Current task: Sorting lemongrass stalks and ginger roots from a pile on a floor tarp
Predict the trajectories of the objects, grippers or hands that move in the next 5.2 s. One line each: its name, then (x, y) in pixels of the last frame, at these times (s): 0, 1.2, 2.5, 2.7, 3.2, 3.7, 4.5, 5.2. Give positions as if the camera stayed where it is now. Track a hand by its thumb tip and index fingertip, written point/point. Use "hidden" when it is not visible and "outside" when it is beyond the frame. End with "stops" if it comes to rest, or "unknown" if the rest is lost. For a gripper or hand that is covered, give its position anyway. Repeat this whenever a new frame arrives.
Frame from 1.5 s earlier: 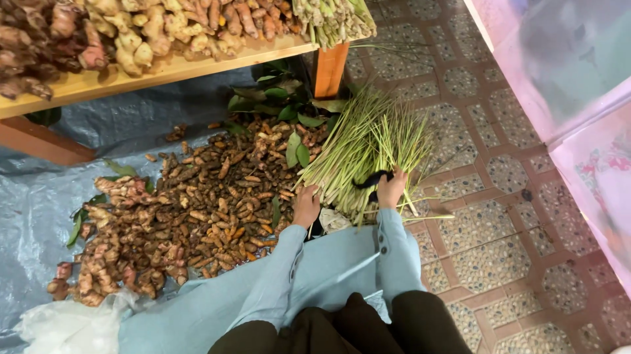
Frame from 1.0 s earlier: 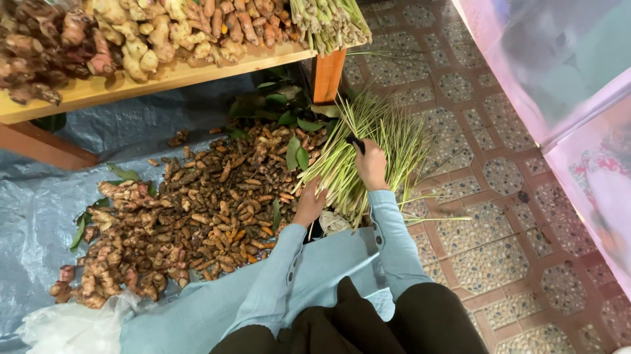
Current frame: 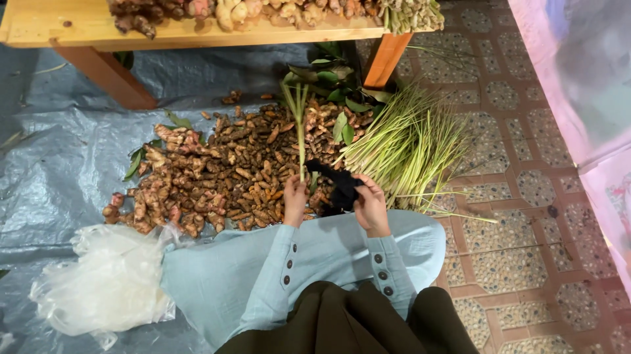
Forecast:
black cloth: (339, 185) (305, 192) (299, 182) (295, 180) (311, 177) (303, 180) (348, 163) (317, 201)
lemongrass stalk with forked leaves: (301, 140) (278, 129) (263, 130) (260, 131) (268, 143) (305, 137) (340, 178) (317, 149)
left hand: (303, 181)/(303, 177) (295, 185)/(294, 178) (292, 184)/(295, 184) (289, 183)/(292, 183) (286, 189)/(284, 182) (300, 197)/(307, 186) (306, 192)/(313, 195) (310, 191)/(317, 187)
right hand: (355, 185)/(354, 175) (303, 200)/(297, 193) (288, 202)/(305, 174) (298, 195)/(304, 183) (329, 176)/(331, 167) (299, 186)/(303, 178) (354, 156)/(351, 159) (324, 190)/(323, 191)

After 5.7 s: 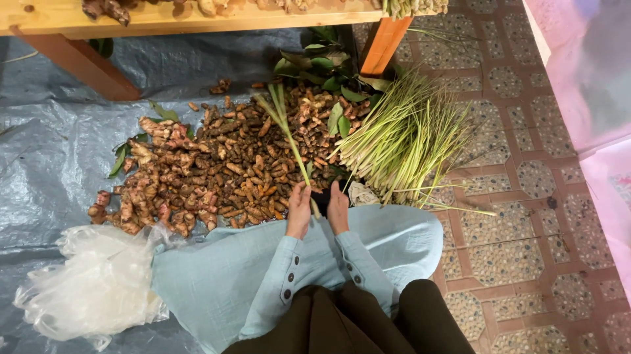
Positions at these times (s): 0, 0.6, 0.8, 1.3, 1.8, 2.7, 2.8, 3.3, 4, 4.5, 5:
black cloth: (324, 197) (339, 163) (338, 161) (335, 165) (314, 205) (307, 190) (304, 192) (303, 195) (311, 178) (303, 202) (311, 207)
lemongrass stalk with forked leaves: (294, 148) (298, 144) (303, 145) (309, 148) (289, 147) (275, 153) (276, 153) (290, 153) (265, 163) (279, 156) (276, 158)
thin lemongrass stalk: hidden hidden hidden (351, 145) (334, 166) (301, 152) (302, 153) (312, 158) (324, 162) (306, 160) (288, 157)
left hand: (307, 186)/(311, 182) (299, 189)/(304, 183) (301, 190)/(306, 184) (305, 193)/(310, 188) (293, 189)/(297, 186) (290, 195)/(290, 195) (291, 196)/(291, 197) (295, 200)/(297, 202) (288, 187)/(291, 187) (293, 191)/(293, 188) (297, 191)/(300, 187)
right hand: (336, 185)/(323, 198) (338, 149)/(347, 155) (336, 146)/(351, 151) (331, 148)/(351, 155) (306, 188)/(308, 191) (309, 187)/(313, 182) (299, 197)/(299, 208) (295, 196)/(298, 191) (312, 166)/(309, 169) (298, 202)/(306, 189) (306, 200)/(308, 201)

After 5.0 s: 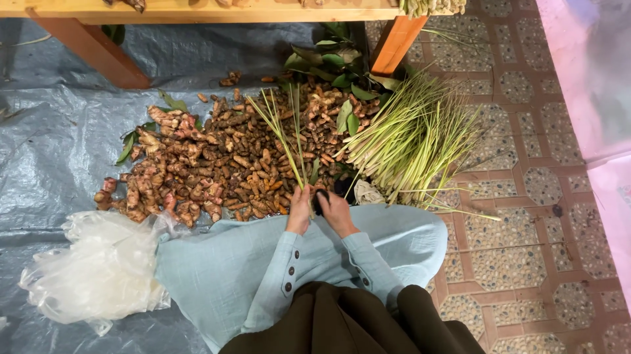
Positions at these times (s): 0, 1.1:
black cloth: (320, 201) (349, 162)
lemongrass stalk with forked leaves: (287, 150) (302, 148)
left hand: (307, 184)/(310, 181) (315, 192)/(320, 191)
right hand: (316, 194)/(318, 194) (352, 145)/(357, 153)

